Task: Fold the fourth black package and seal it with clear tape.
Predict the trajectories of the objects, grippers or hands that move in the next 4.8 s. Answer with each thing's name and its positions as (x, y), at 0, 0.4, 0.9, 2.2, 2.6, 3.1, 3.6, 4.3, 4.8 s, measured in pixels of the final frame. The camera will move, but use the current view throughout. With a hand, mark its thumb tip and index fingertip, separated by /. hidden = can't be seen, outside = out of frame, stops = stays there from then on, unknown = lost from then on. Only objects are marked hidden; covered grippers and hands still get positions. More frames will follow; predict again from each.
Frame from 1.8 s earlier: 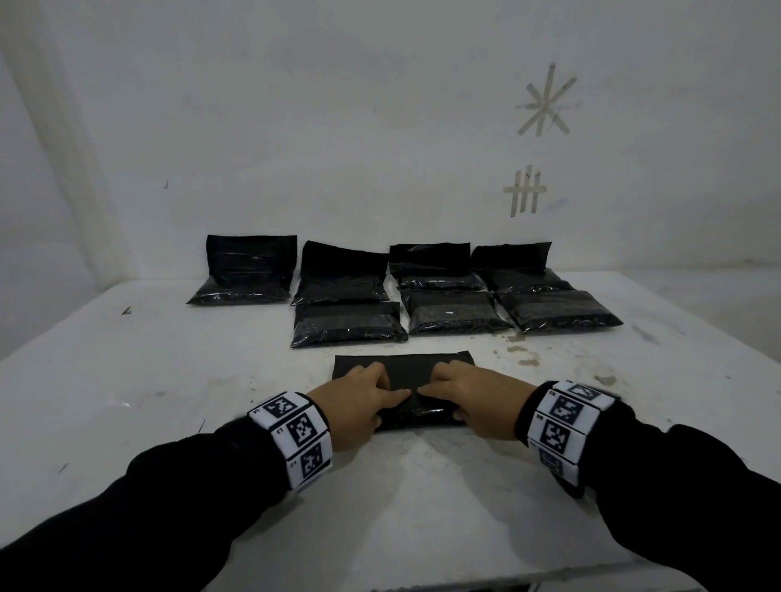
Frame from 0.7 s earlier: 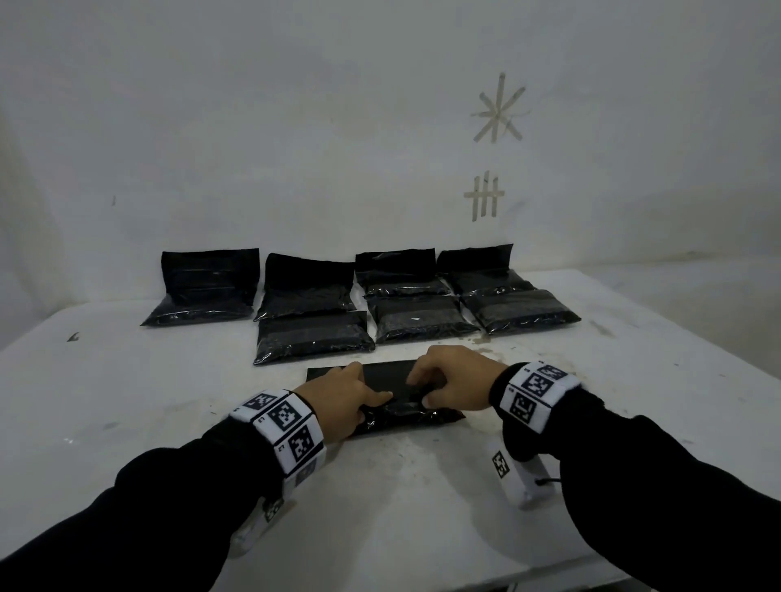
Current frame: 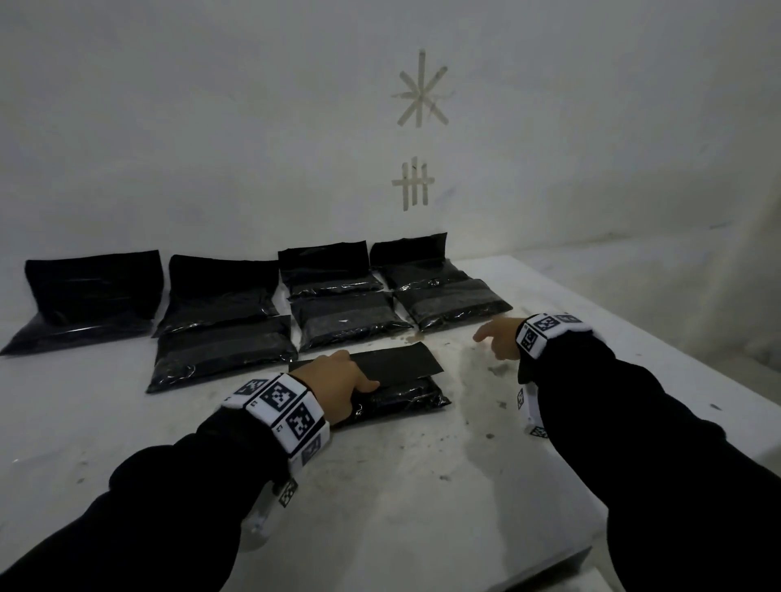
black plastic package: (369, 385) (380, 380) (379, 380) (304, 406) (294, 416) stops
strip of clear tape: hidden hidden hidden (355, 344) (297, 345) (306, 345) (304, 385) (298, 392) (298, 401)
left hand: (345, 391)/(382, 377) (355, 388)/(391, 374) (357, 389)/(390, 372) (275, 424)/(309, 397) (284, 366)/(302, 397) (257, 397)/(260, 411) (240, 392)/(245, 398) (226, 397)/(226, 409) (233, 416)/(219, 419)
right hand: (496, 343)/(480, 335) (501, 361)/(481, 351) (496, 347)/(494, 354) (342, 259)/(328, 248) (318, 254)/(315, 255) (368, 300)/(370, 302) (376, 355)/(369, 357) (375, 369)/(381, 367) (374, 376)/(382, 372)

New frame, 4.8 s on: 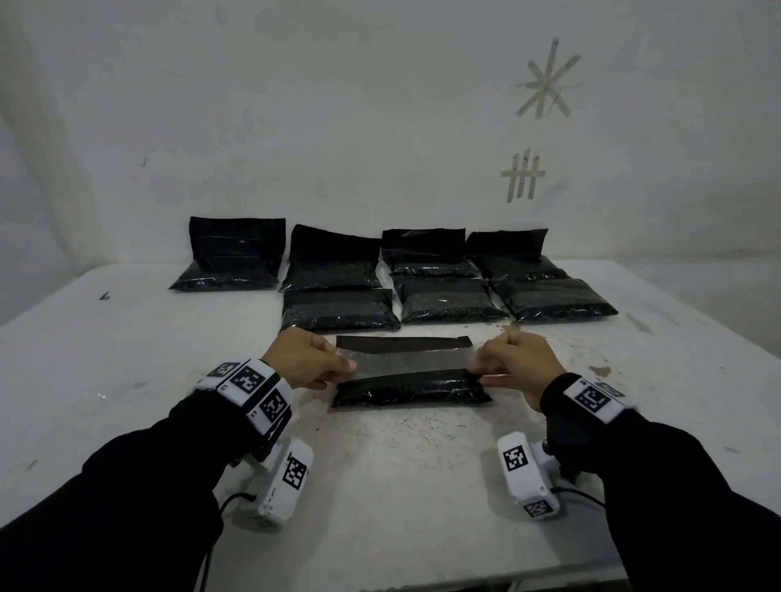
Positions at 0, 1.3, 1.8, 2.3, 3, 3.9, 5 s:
black plastic package: (408, 373) (408, 373) (405, 372) (406, 372) (406, 373) (405, 362) (400, 360)
left hand: (355, 364)/(341, 366) (355, 378)/(345, 377) (355, 379)/(329, 352) (355, 375)/(348, 376) (343, 388)/(343, 379) (349, 377)/(348, 370) (403, 405)/(353, 348)
right hand: (478, 353)/(489, 350) (476, 367)/(485, 356) (477, 364)/(481, 360) (474, 377)/(488, 367) (478, 378)/(473, 379) (455, 370)/(456, 369) (432, 396)/(442, 352)

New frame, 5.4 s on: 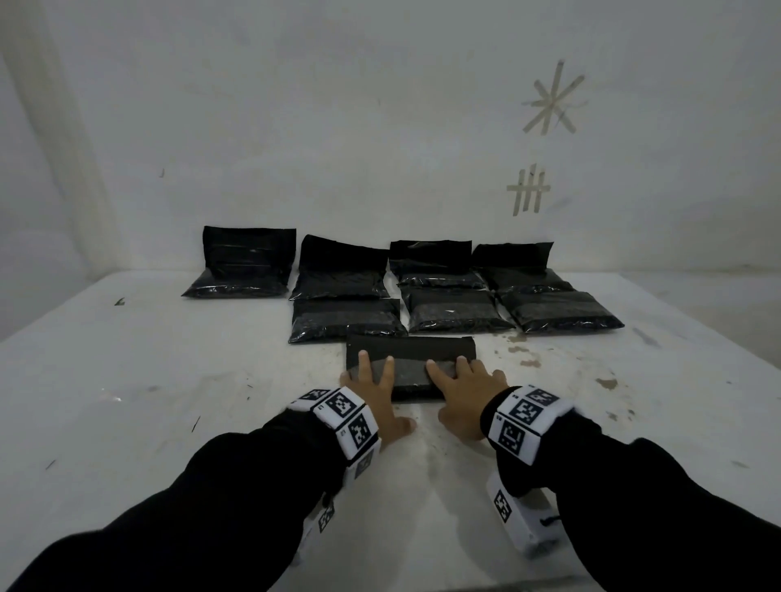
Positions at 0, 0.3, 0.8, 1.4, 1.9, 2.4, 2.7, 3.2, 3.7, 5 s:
left hand: (416, 422)/(387, 353) (437, 433)/(390, 352) (428, 422)/(397, 353) (434, 434)/(400, 354) (435, 438)/(398, 352) (436, 434)/(396, 355) (434, 435)/(396, 357) (426, 434)/(386, 356) (420, 436)/(377, 357) (359, 384)/(368, 364)
right hand: (439, 408)/(428, 359) (427, 423)/(424, 351) (422, 416)/(414, 356) (412, 428)/(407, 358) (422, 422)/(412, 354) (431, 423)/(422, 354) (436, 422)/(424, 359) (450, 409)/(430, 357) (461, 405)/(443, 366) (460, 394)/(449, 360)

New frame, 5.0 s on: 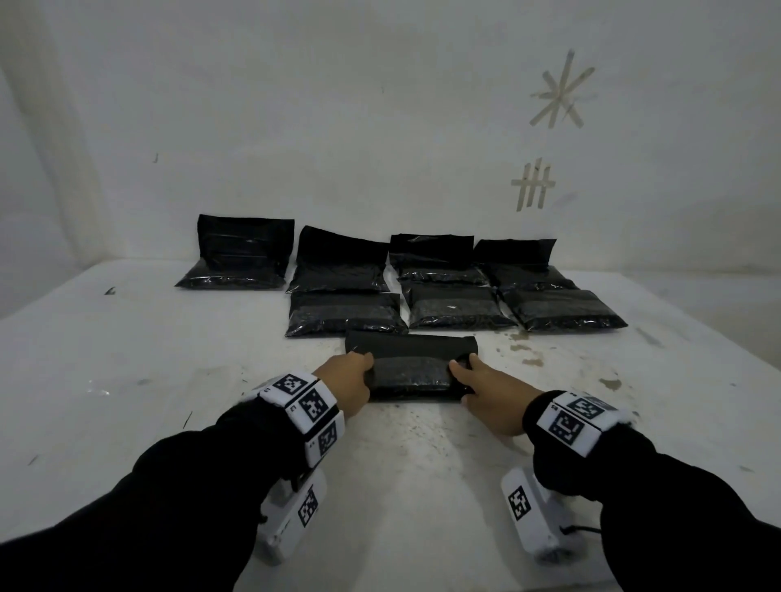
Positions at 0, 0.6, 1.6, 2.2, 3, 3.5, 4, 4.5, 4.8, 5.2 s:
left hand: (358, 381)/(367, 360) (364, 388)/(365, 365) (436, 439)/(398, 356) (441, 444)/(403, 355) (432, 431)/(397, 353) (415, 419)/(391, 350) (412, 437)/(397, 362) (415, 439)/(392, 361) (418, 435)/(383, 363) (415, 438)/(372, 356)
right hand: (462, 393)/(451, 358) (459, 405)/(450, 353) (430, 419)/(418, 356) (430, 436)/(413, 355) (426, 423)/(416, 357) (431, 400)/(420, 350) (449, 399)/(434, 353) (456, 416)/(443, 359) (454, 418)/(441, 366) (458, 416)/(453, 365)

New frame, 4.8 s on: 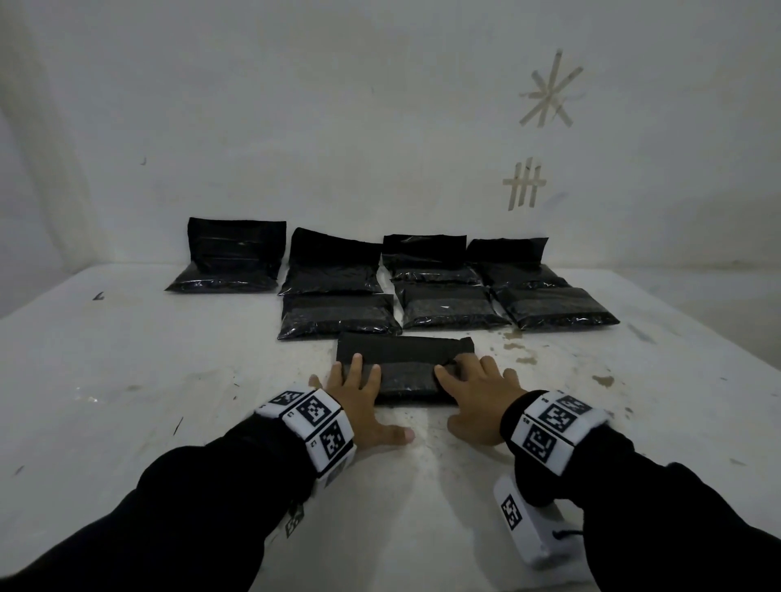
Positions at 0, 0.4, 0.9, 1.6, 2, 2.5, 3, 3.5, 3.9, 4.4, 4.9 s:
left hand: (412, 436)/(377, 364) (409, 439)/(366, 357) (404, 436)/(358, 360) (398, 443)/(363, 359) (416, 436)/(366, 354) (424, 419)/(393, 351) (423, 415)/(399, 355) (416, 416)/(390, 354) (413, 429)/(390, 359) (418, 436)/(379, 361) (407, 437)/(369, 360)
right hand: (448, 418)/(435, 366) (452, 416)/(447, 365) (457, 425)/(449, 364) (463, 423)/(446, 366) (445, 401)/(435, 349) (435, 401)/(412, 349) (411, 419)/(407, 356) (430, 415)/(419, 358) (434, 403)/(418, 359) (444, 399)/(429, 363) (445, 402)/(437, 360)

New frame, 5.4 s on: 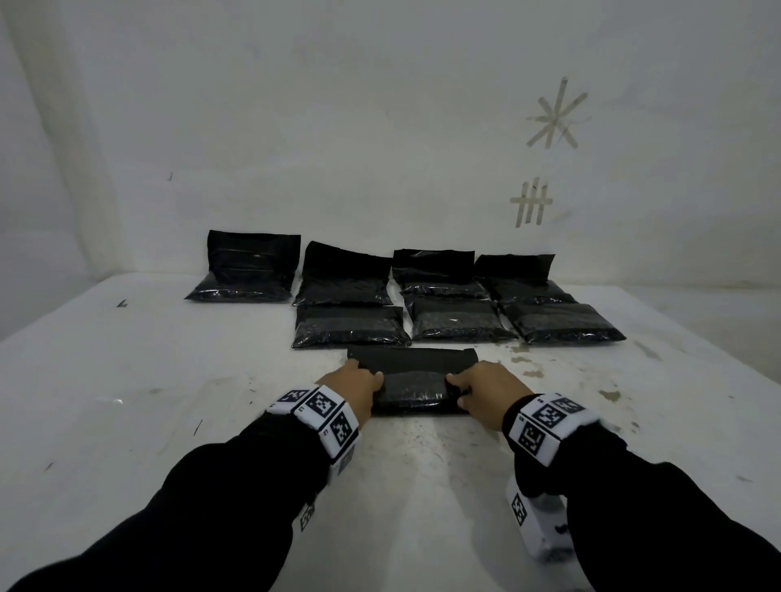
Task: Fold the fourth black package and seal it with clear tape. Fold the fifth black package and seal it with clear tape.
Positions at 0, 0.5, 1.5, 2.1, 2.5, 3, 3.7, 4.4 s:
black plastic package: (412, 381) (415, 382) (312, 292) (226, 322) (223, 321) (230, 320) stops
strip of clear tape: (414, 387) (417, 388) (311, 297) (222, 324) (219, 323) (227, 322) stops
black plastic package: (249, 269) (249, 269) (249, 269) (249, 269) (249, 269) (250, 267) (261, 229) (366, 297)
left hand: (367, 395)/(380, 370) (364, 395)/(365, 382) (268, 309)/(259, 283) (169, 338)/(170, 321) (187, 321)/(184, 309) (215, 258)/(200, 261) (228, 251)/(223, 245) (346, 339)/(338, 310)
right hand: (463, 395)/(448, 374) (465, 406)/(457, 371) (355, 315)/(356, 293) (269, 333)/(265, 319) (260, 324)/(262, 310) (265, 271)/(279, 268) (275, 250)/(281, 236) (412, 331)/(405, 299)

